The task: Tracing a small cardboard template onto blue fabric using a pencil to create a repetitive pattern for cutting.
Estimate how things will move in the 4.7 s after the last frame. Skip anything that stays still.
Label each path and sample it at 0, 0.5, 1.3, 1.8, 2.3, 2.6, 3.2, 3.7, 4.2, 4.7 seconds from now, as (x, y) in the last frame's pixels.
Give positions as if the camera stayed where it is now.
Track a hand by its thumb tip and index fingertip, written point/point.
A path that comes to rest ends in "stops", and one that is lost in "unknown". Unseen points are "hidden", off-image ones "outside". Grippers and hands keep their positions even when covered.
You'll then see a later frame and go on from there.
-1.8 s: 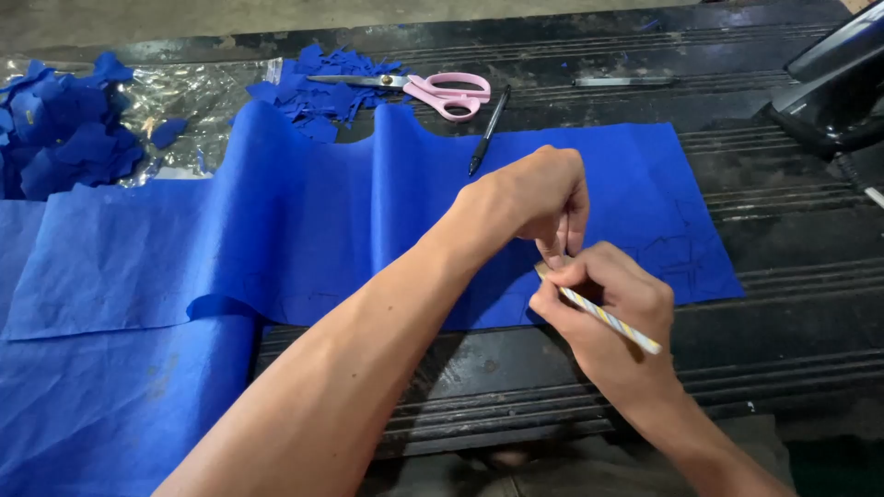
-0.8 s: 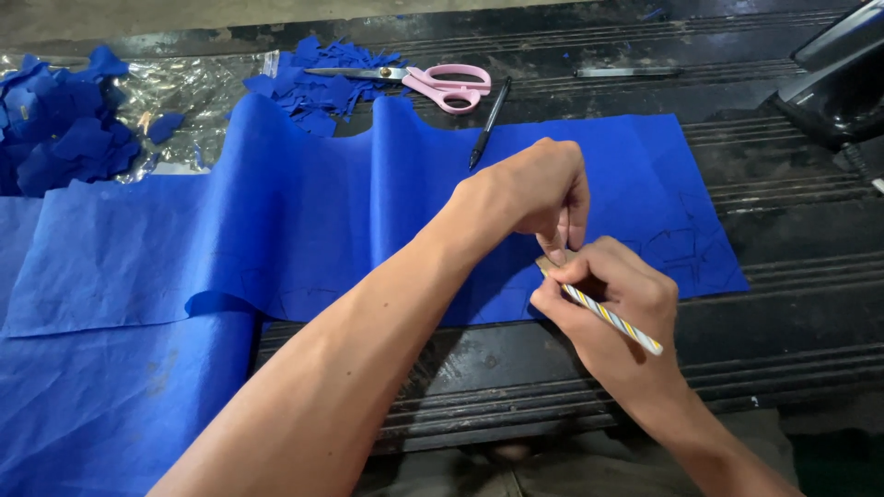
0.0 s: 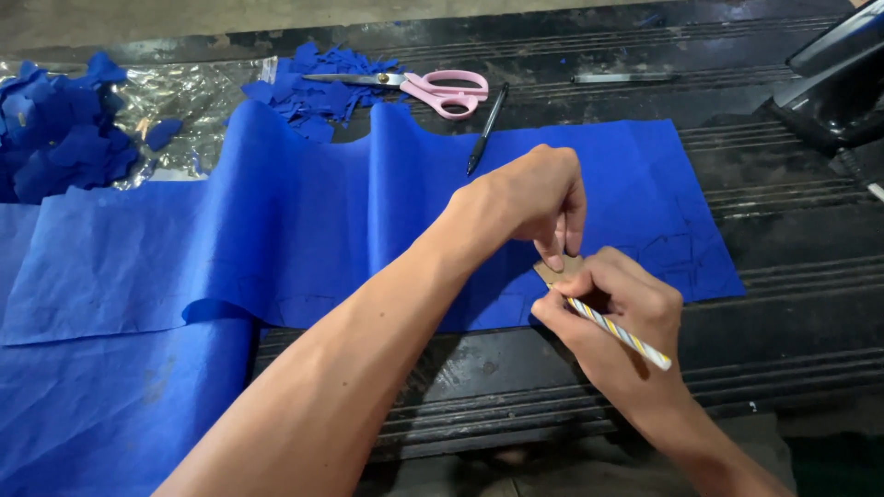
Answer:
yellow and white striped pencil: (613, 329) (615, 322) (647, 321) (698, 279) (688, 254) (627, 216) (599, 218) (594, 212) (604, 210) (597, 215)
left hand: (541, 259)/(569, 253) (547, 265)/(572, 252) (548, 262)/(571, 253) (537, 259)/(551, 258) (547, 284)/(558, 283) (569, 303)/(555, 280) (564, 313)/(557, 284) (561, 312)/(558, 292) (561, 306)/(557, 277) (563, 295)/(545, 304)
right hand: (559, 291)/(571, 302) (558, 286)/(570, 305) (570, 282)/(586, 296) (632, 243)/(636, 238) (611, 252)/(608, 242) (569, 250)/(562, 240) (546, 260)/(545, 256) (546, 261)/(550, 259) (559, 257)/(557, 252) (547, 266)/(548, 257)

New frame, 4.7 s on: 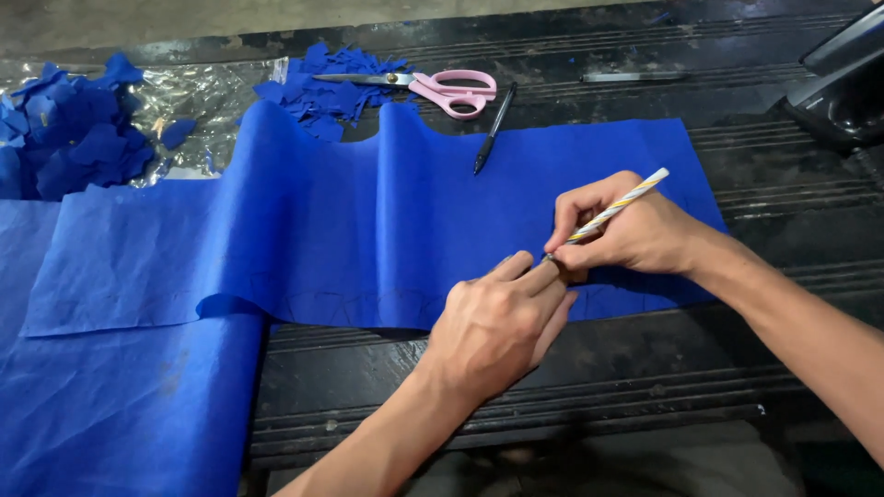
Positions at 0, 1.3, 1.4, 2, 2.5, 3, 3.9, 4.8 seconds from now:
yellow and white striped pencil: (606, 214) (617, 203) (614, 205) (614, 212) (620, 202) (613, 209) (716, 220) (742, 258)
small cardboard template: (573, 273) (574, 270) (576, 271) (577, 274) (578, 271) (577, 272) (565, 279) (560, 259)
left hand: (571, 293)/(553, 302) (571, 294)/(561, 296) (570, 294)/(559, 296) (573, 293)/(557, 300) (574, 293)/(557, 300) (572, 290)/(556, 300) (587, 306)/(553, 271) (581, 285)/(547, 263)
right hand: (555, 265)/(556, 256) (569, 253)/(566, 243) (566, 257)/(566, 249) (562, 261)/(559, 251) (572, 253)/(572, 244) (561, 263)/(560, 253) (628, 227)/(633, 217) (655, 248)/(654, 238)

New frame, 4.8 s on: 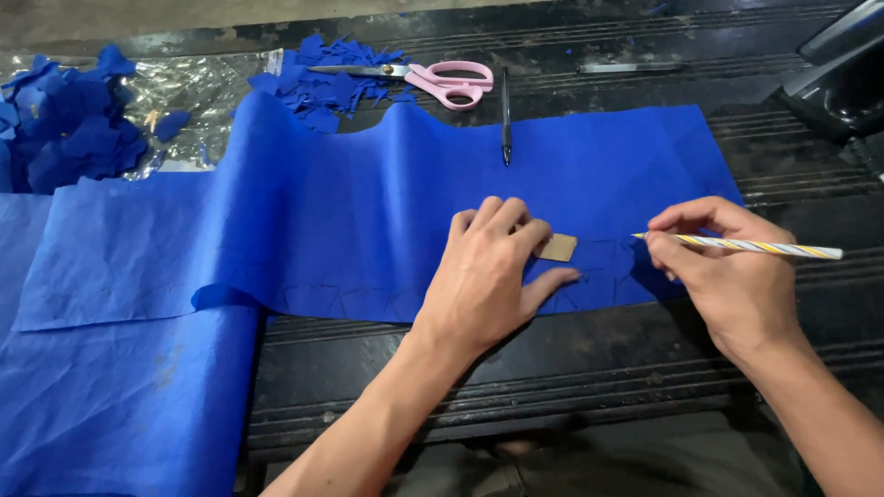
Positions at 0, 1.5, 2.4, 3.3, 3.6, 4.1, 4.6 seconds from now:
yellow and white striped pencil: (739, 244) (660, 274) (673, 271) (671, 272) (663, 275) (685, 273) (686, 251)
small cardboard template: (557, 247) (546, 238) (548, 237) (548, 238) (548, 239) (547, 239) (544, 232)
left hand: (578, 273)/(544, 252) (556, 246)/(548, 218) stops
right hand: (652, 236)/(651, 225) (586, 259)/(596, 262) (600, 245)/(612, 256) (601, 246)/(614, 259) (591, 253)/(604, 263) (614, 246)/(622, 250) (599, 252)/(612, 244)

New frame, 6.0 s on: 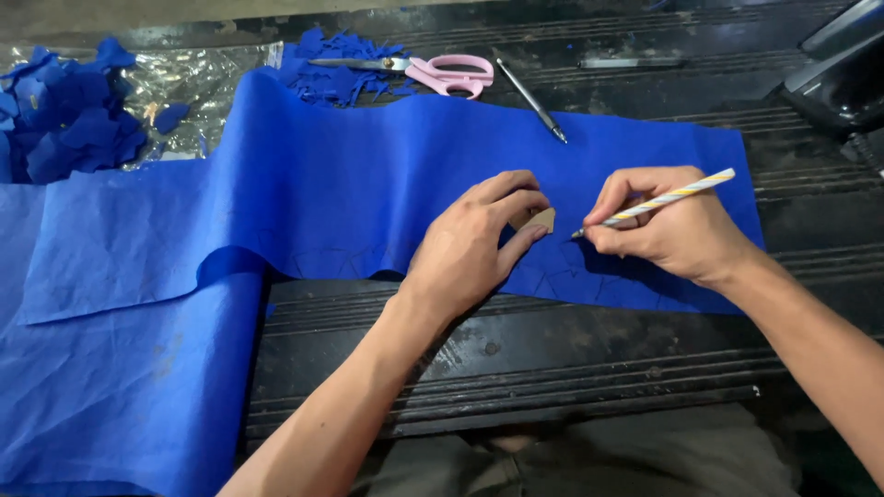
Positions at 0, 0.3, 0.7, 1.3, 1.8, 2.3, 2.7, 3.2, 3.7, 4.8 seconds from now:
yellow and white striped pencil: (655, 203) (646, 211) (643, 213) (648, 217) (679, 209) (675, 216) (676, 219) (673, 216) (695, 207) (679, 238)
right hand: (583, 235)/(594, 228) (579, 243)/(591, 234) (577, 248)/(597, 240) (586, 257)/(606, 253) (604, 235)/(618, 225) (601, 242)/(617, 236) (600, 243)/(620, 237) (598, 237)/(615, 232) (613, 220)/(631, 219) (599, 241)/(617, 246)

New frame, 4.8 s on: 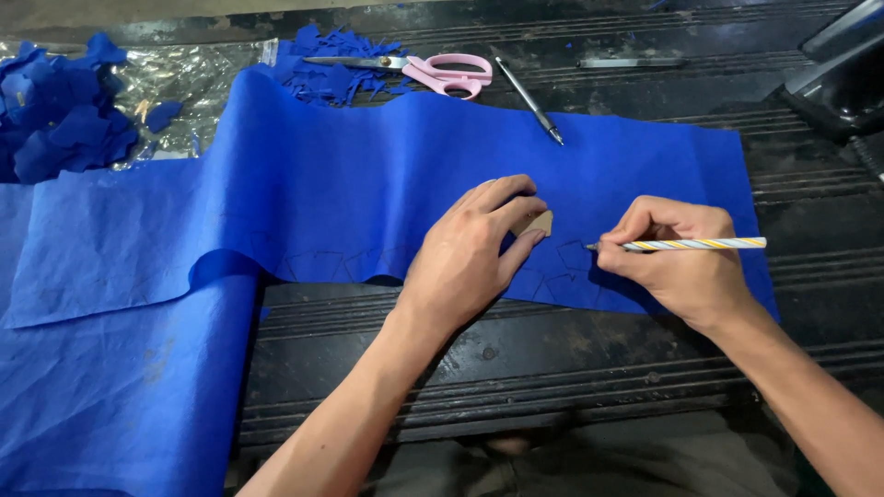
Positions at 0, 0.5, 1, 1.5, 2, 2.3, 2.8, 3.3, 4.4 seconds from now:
yellow and white striped pencil: (677, 244) (675, 248) (676, 246) (738, 250) (689, 274) (683, 279) stops
long strip of blue fabric: (407, 197) (407, 197) (407, 197) (400, 214) stops
right hand: (597, 246)/(615, 251) (595, 248)/(614, 255) (597, 244)/(613, 251) (649, 227)/(660, 220) (609, 250)/(623, 255) (610, 250)/(622, 257) (615, 245)/(628, 258) stops

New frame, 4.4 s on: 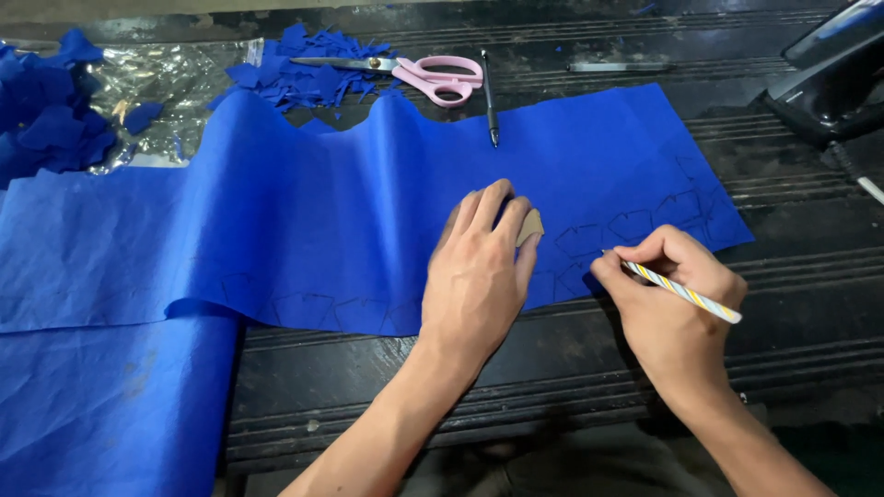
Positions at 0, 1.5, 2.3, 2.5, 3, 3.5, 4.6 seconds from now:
yellow and white striped pencil: (673, 286) (703, 244) (695, 257) (696, 254) (695, 261) (696, 264) (718, 242)
right hand: (610, 250)/(623, 266) (618, 248)/(633, 244) (616, 255)/(636, 265) (614, 249)/(635, 259) (611, 262)/(636, 271) (611, 263)/(637, 272) (634, 224)/(648, 219)

